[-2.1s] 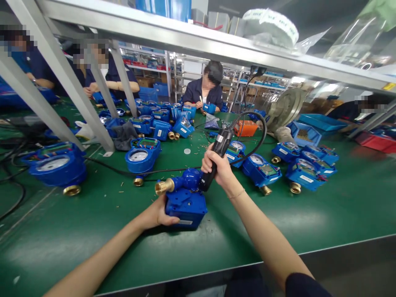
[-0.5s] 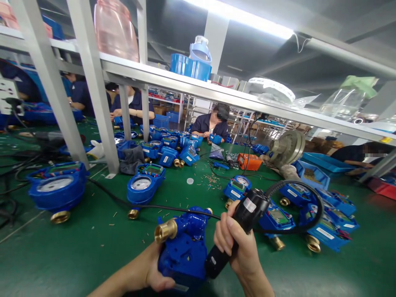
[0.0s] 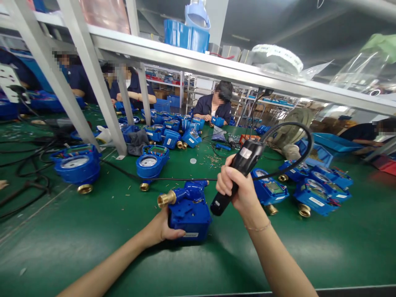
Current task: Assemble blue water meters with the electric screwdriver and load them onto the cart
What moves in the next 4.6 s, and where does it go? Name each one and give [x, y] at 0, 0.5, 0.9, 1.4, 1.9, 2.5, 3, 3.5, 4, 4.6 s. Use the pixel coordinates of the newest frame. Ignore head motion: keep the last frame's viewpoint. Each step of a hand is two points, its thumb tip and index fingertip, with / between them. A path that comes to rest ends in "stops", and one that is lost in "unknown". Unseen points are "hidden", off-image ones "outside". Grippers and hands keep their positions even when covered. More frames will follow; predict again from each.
black electric screwdriver: [236, 177] [228, 168] [228, 175] [224, 174] [248, 139] [216, 155] [208, 169] [208, 168] [206, 168] [207, 161]
blue water meter: [189, 213] [201, 226] [200, 231] [192, 223] [192, 221] [188, 217] [188, 217] [190, 217] [189, 218] [191, 215]
left hand: [185, 232]/[181, 194] [181, 261]/[185, 223] [187, 234]/[202, 229] [204, 207]/[193, 202] [203, 200]/[191, 200] [200, 196]/[191, 193] [200, 194]/[191, 189] [197, 197]/[192, 194] [197, 199]/[195, 195] [188, 230]/[188, 204]
right hand: [226, 169]/[231, 167] [216, 162]/[218, 161] [217, 169]/[219, 167] [214, 169]/[217, 167] [234, 140]/[237, 137] [196, 160]/[203, 154] [190, 178]/[196, 170] [191, 180]/[197, 171] [193, 188]/[197, 178] [180, 176]/[189, 166]

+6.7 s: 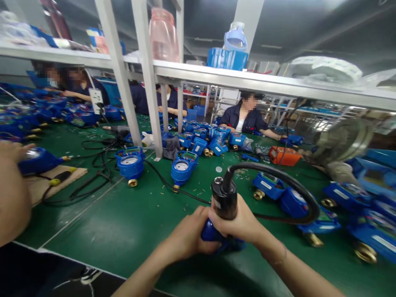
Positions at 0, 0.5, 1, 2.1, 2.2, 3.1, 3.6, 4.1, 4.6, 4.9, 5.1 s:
black electric screwdriver: [224, 202] [254, 189] [238, 203] [244, 203] stops
blue water meter: hidden [199, 232] [193, 229] [195, 213] [195, 207] [199, 211] stops
blue meter display cover: hidden hidden hidden [199, 213] [200, 203] [203, 207] [202, 209] [201, 209] [201, 209] [201, 207] [202, 198]
right hand: [207, 216]/[215, 209] [240, 175]/[240, 178] [229, 193]/[234, 189] [209, 222]/[212, 188] [209, 222]/[213, 187] [202, 229]/[212, 192] [201, 226]/[212, 194] [198, 227]/[211, 193] [199, 226]/[212, 192] [199, 225]/[213, 192] [200, 229]/[213, 193]

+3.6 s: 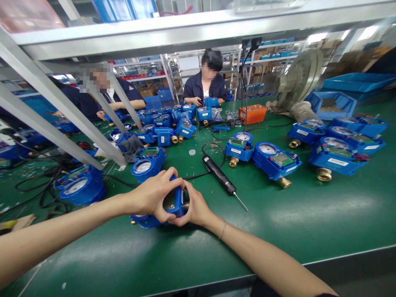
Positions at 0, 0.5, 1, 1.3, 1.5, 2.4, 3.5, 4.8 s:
blue water meter: [162, 206] [164, 206] [164, 206] [165, 204] [164, 207] [157, 207] [156, 206] [164, 224]
blue meter display cover: [175, 200] [174, 201] [174, 201] [174, 199] [168, 192] [192, 157] [217, 129] [217, 129]
left hand: [171, 215]/[182, 189] [171, 215]/[180, 189] [170, 215]/[181, 189] [170, 214]/[181, 188] [169, 197]/[176, 172] [196, 146]/[195, 145] [153, 199]/[166, 178] [175, 239]/[154, 225]
right hand: [170, 222]/[177, 184] [169, 223]/[175, 183] [169, 223]/[176, 182] [169, 221]/[177, 182] [169, 225]/[176, 183] [169, 231]/[176, 181] [168, 226]/[174, 179] [208, 171]/[209, 167]

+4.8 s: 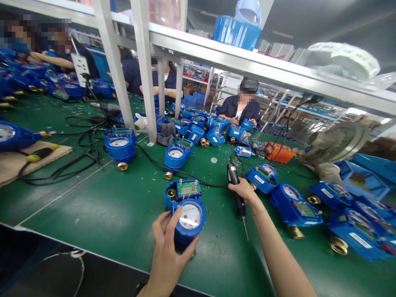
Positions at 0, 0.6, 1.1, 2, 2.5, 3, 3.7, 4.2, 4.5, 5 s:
black electric screwdriver: [236, 188] [245, 184] [255, 140] [221, 141] [230, 119] [204, 132] [206, 138] [209, 132] stops
blue water meter: [186, 213] [180, 207] [180, 208] [186, 207] [195, 225] [198, 227] stops
left hand: [190, 231]/[179, 209] [209, 239]/[204, 206] [196, 236]/[197, 216] [191, 228]/[195, 215] [204, 248]/[207, 235] [206, 252]/[207, 242] [204, 252]/[209, 242] [204, 251]/[209, 241] [205, 249]/[209, 241] [206, 253]/[210, 241]
right hand: [229, 185]/[231, 182] [225, 171]/[234, 170] [233, 131]/[234, 139] [197, 140]/[206, 146] [207, 114]/[217, 119] [182, 131]/[192, 133] [181, 142]/[191, 141] [181, 137]/[192, 138] [184, 137]/[194, 137] [178, 138]/[191, 142]

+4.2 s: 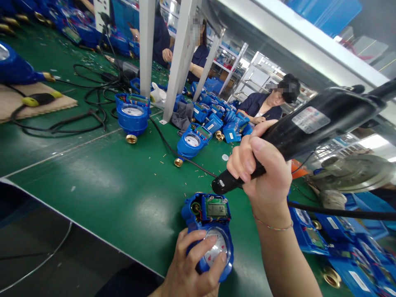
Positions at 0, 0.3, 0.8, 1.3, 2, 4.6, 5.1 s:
black electric screwdriver: [291, 139] [294, 138] [292, 136] [245, 175] [231, 187] stops
blue water meter: [209, 232] [209, 232] [209, 232] [202, 233] [180, 227] hidden [139, 163]
blue water meter: [306, 231] [306, 231] [306, 231] [306, 231] [306, 231] outside [226, 251]
left hand: [212, 263]/[224, 258] [214, 261]/[224, 258] [212, 265]/[223, 258] [206, 261]/[212, 251] [194, 252]/[174, 221] [236, 268]/[246, 238] [223, 280]/[231, 245]
right hand: [250, 135]/[259, 139] [252, 136]/[261, 138] [249, 136]/[256, 145] [233, 164]/[237, 164] [209, 212]/[205, 199] outside [267, 277]/[255, 215]

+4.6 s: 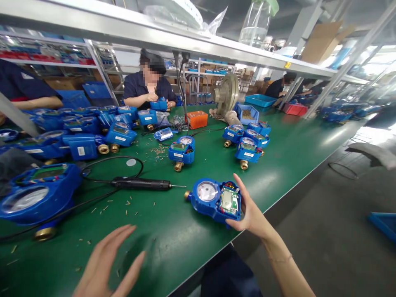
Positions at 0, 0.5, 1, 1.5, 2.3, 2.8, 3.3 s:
black electric screwdriver: [142, 184] [142, 184] [133, 184] [144, 151] [160, 128] [136, 129] [44, 158]
blue water meter: [216, 200] [140, 250] [134, 250] [134, 250] [134, 250] [135, 246] [124, 259]
left hand: [148, 254]/[143, 224] [137, 280]/[127, 248] [79, 295]/[47, 274] [135, 204]/[122, 186] [143, 185]/[150, 183] [113, 243]/[118, 209] [83, 267]/[75, 242]
right hand: [226, 220]/[235, 177] [169, 232]/[144, 197] [142, 191]/[134, 180] [124, 158]/[130, 150] [157, 103]/[139, 121] [140, 88]/[90, 115] unknown

